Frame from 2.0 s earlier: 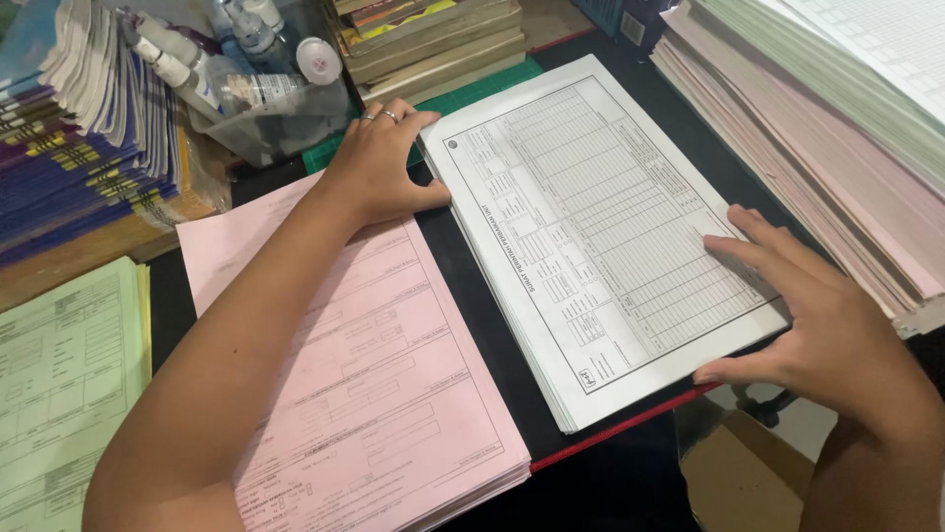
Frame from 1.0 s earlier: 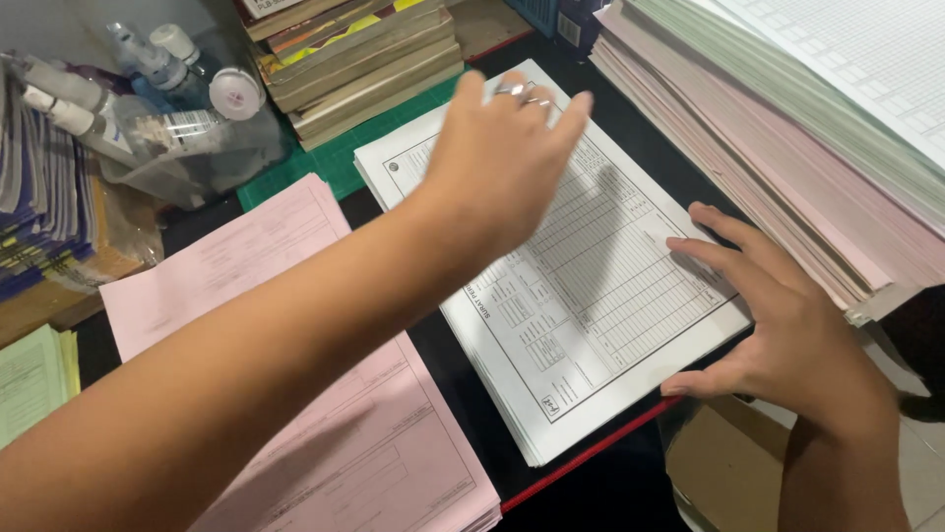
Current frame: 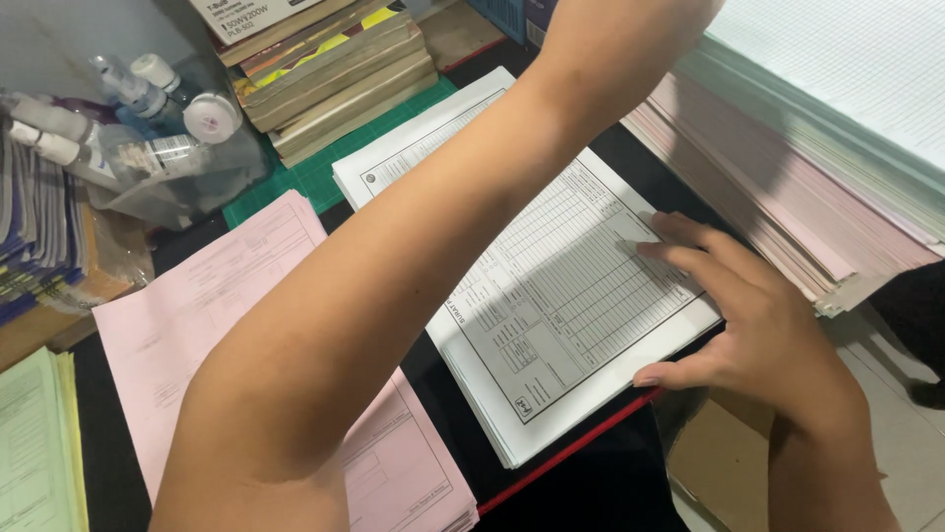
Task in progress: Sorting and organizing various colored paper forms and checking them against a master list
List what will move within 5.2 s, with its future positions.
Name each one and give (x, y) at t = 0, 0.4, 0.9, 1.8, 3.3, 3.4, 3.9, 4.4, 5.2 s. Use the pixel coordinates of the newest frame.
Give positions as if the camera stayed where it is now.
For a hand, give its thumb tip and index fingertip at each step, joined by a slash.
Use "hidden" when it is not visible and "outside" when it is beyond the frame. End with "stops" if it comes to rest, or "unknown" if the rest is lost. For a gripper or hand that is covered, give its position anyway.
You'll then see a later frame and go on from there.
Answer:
pale blue grid form: (842, 71) (808, 67) (505, 275) (533, 260) (525, 256) (526, 255) (546, 275) stops
green four-panel form: hidden hidden (733, 27) (733, 27) (733, 27) (733, 27) (733, 27) (849, 1) (503, 333)
left hand: (626, 24)/(668, 45) (596, 34)/(597, 36) (401, 233)/(407, 239) (386, 188)/(381, 113) (377, 256)/(384, 116) (382, 256)/(384, 119) (557, 144)/(628, 50) (704, 65)/(731, 61) (411, 272)/(403, 322)
right hand: (627, 388)/(642, 254) (644, 380)/(692, 197) (676, 270)/(818, 147) (642, 319)/(644, 246) (623, 346)/(641, 234) (624, 344)/(643, 230) (628, 345)/(657, 240) (630, 335)/(657, 249) (617, 352)/(605, 237)

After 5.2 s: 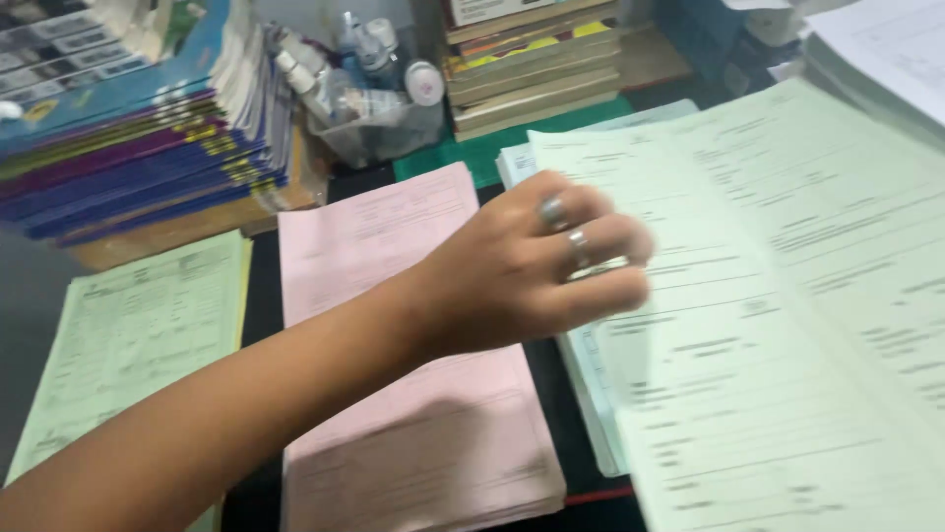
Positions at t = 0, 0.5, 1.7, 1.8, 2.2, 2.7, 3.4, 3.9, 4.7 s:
green four-panel form: (768, 310) outside outside outside outside outside (164, 329) stops
left hand: (635, 248)/(613, 287) (26, 437)/(37, 410) outside outside outside outside (8, 419)/outside outside/(263, 344) (335, 496)/(277, 333)
right hand: (765, 389)/(788, 277) (271, 453)/(200, 433) outside outside outside outside (359, 475)/(289, 370) (538, 473)/(497, 336) (564, 484)/(516, 341)

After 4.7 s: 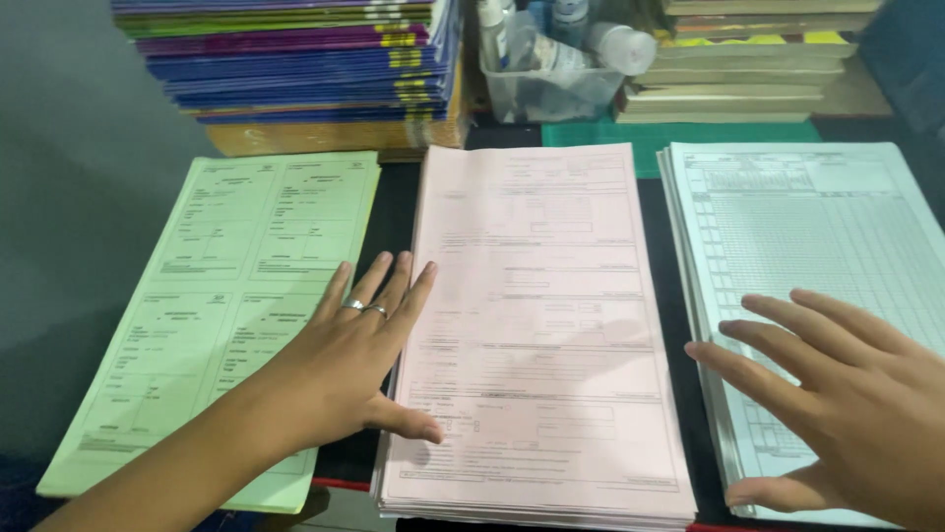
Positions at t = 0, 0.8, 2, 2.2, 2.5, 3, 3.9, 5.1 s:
white printed form with small table: hidden outside outside outside (887, 376) (893, 359) (868, 354) (861, 369)
left hand: (443, 443)/(433, 267) outside outside (897, 280)/(875, 312) (687, 339)/(822, 209) (679, 274)/(801, 132) (693, 272)/(833, 128) unknown
right hand: (716, 507)/(698, 347) outside outside outside outside outside outside outside

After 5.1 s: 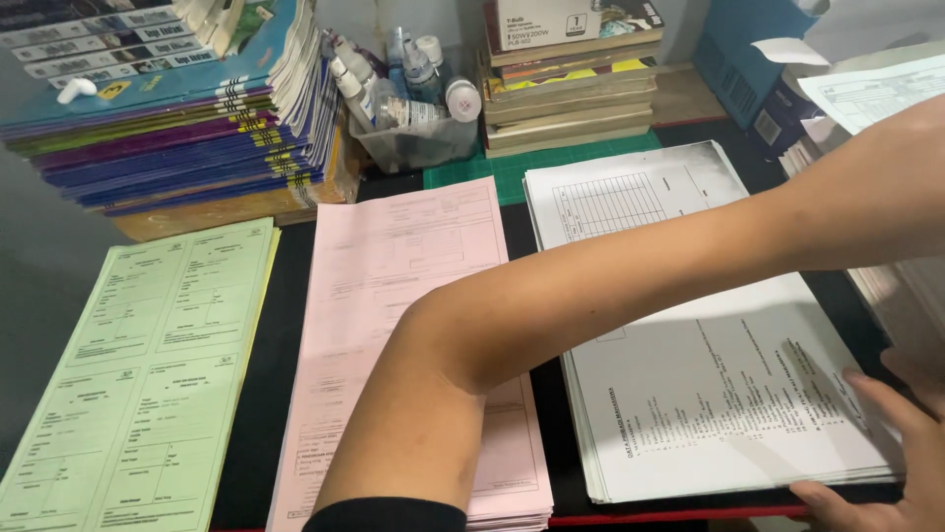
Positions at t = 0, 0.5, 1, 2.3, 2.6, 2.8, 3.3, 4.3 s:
pale blue grid form: hidden (767, 255) (734, 281) (667, 279) (668, 277) (670, 277) (677, 271) (700, 291)

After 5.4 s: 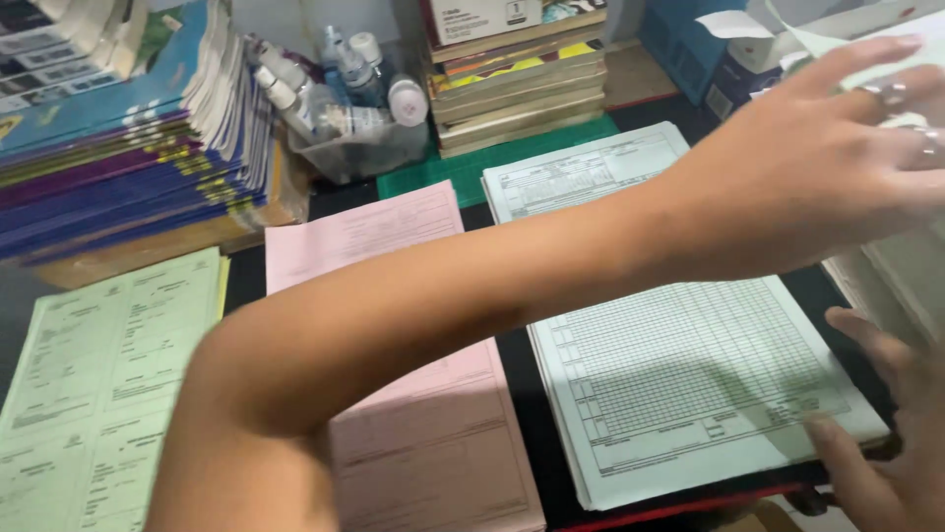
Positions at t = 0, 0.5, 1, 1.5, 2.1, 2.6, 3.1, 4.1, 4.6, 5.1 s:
green four-panel form: (886, 52) (330, 425) outside (28, 494) (30, 479) (33, 469) (39, 469) (35, 478) stops
left hand: (902, 158)/(907, 193) (109, 402)/(132, 376) outside outside outside outside outside outside outside outside
right hand: (813, 414)/(844, 313) (554, 377)/(509, 338) (83, 506)/(58, 500) (138, 463)/(120, 457) (119, 464)/(107, 457) (133, 458)/(121, 447) (136, 464)/(113, 455) (96, 526)/(137, 504) outside/(148, 530) (134, 509)/(176, 490)

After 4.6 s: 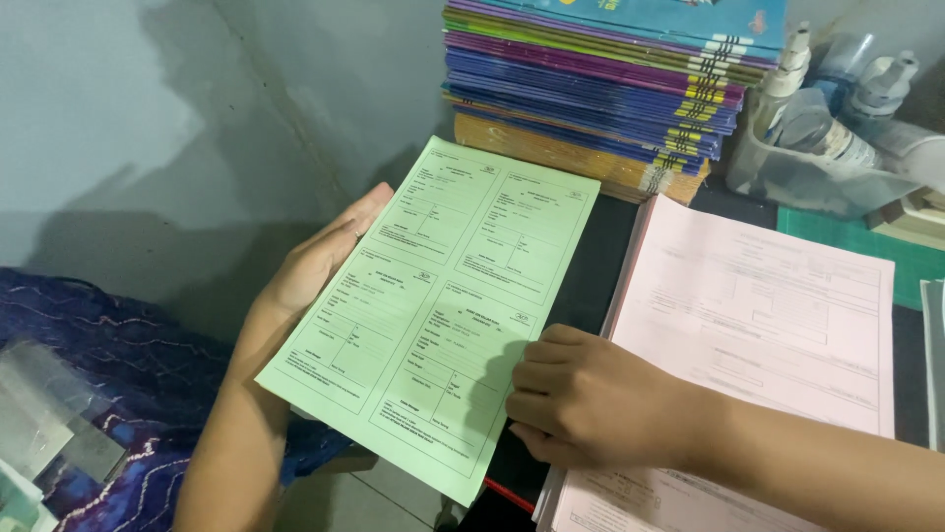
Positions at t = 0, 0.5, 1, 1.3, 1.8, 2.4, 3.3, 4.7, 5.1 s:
left hand: (359, 223)/(383, 193) (345, 203)/(378, 170) (376, 193)/(396, 169) (381, 198)/(397, 171) (378, 215)/(396, 171) (384, 213)/(396, 174) (383, 220)/(395, 175) (551, 402)/(573, 256) outside/(667, 383)
right hand: (507, 422)/(544, 420) (528, 389)/(568, 399) (582, 257)/(596, 251) (594, 263)/(598, 265) (589, 276)/(609, 271) (583, 256)/(596, 244) (586, 359)/(568, 349) (847, 359)/(905, 390) (867, 430)/(890, 417)

